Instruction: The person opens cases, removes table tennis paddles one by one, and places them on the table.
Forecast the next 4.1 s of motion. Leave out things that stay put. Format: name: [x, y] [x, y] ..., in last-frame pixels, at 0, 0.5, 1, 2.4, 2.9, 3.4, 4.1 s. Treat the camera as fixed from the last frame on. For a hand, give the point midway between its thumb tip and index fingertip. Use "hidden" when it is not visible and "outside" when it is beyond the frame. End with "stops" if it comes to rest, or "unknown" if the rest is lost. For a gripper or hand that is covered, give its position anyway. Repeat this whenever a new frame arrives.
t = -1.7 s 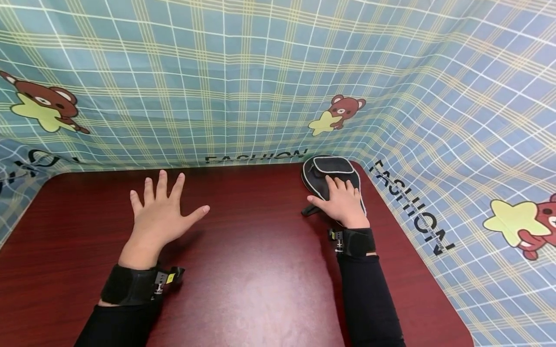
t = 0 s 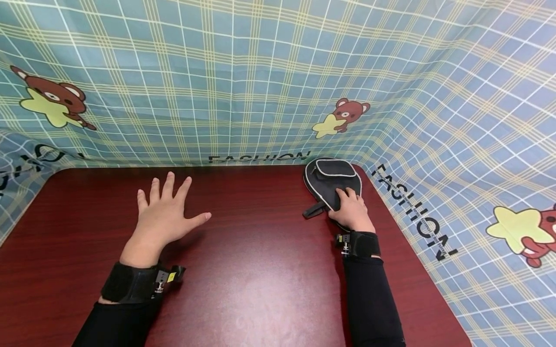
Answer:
black paddle case with white piping: [336, 188] [329, 189] [324, 189] [297, 192] [285, 191] [274, 194] [260, 200]
right hand: [335, 200] [330, 201] [325, 202] [304, 207] [294, 208] [286, 210] [273, 217]

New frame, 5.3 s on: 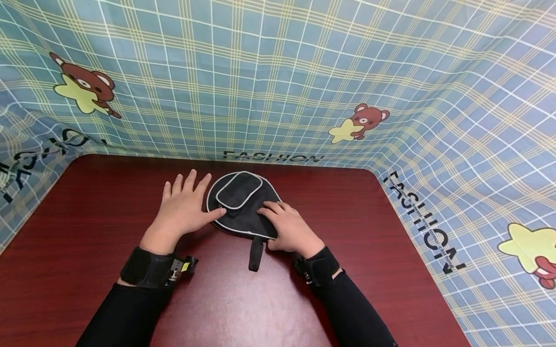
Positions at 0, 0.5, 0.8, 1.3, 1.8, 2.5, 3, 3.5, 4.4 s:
black paddle case with white piping: [248, 207] [249, 207] [249, 207] [247, 207] [251, 210] [251, 209] [251, 209] [251, 212] [253, 218]

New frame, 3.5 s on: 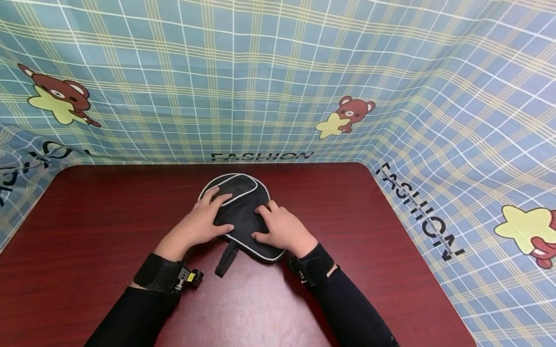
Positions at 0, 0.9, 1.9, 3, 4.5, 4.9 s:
black paddle case with white piping: [241, 213] [243, 219] [241, 224] [245, 221] [249, 221] [250, 221]
left hand: [231, 211] [232, 215] [272, 244] [272, 252] [262, 258] [260, 257]
right hand: [254, 224] [252, 231] [268, 214] [261, 205] [268, 204] [269, 207]

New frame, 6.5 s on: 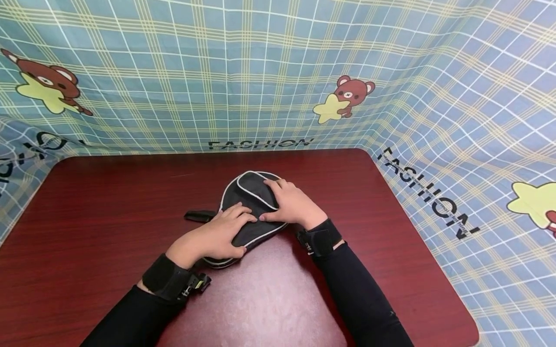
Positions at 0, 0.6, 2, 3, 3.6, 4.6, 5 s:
left hand: [250, 235] [243, 235] [242, 231] [247, 223] [245, 225] unknown
right hand: [262, 199] [265, 203] [267, 209] [263, 199] [269, 200] [286, 194] [286, 194]

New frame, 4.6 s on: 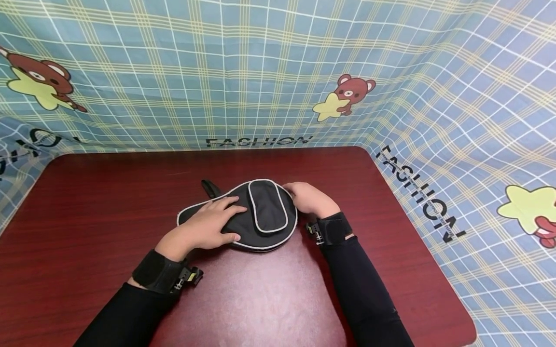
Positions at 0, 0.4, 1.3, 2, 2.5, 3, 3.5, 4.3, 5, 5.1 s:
right hand: [284, 192] [285, 193] [285, 193] [289, 197] [292, 205] [292, 203] [300, 203] stops

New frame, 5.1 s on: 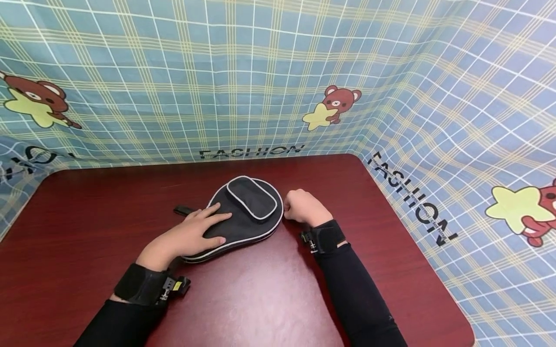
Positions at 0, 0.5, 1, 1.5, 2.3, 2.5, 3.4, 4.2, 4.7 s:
left hand: [227, 228] [232, 227] [237, 229] [237, 227] [233, 223] [237, 223] stops
right hand: [293, 214] [292, 214] [292, 213] [289, 213] [286, 214] [286, 214] [282, 216] [270, 224] [267, 227]

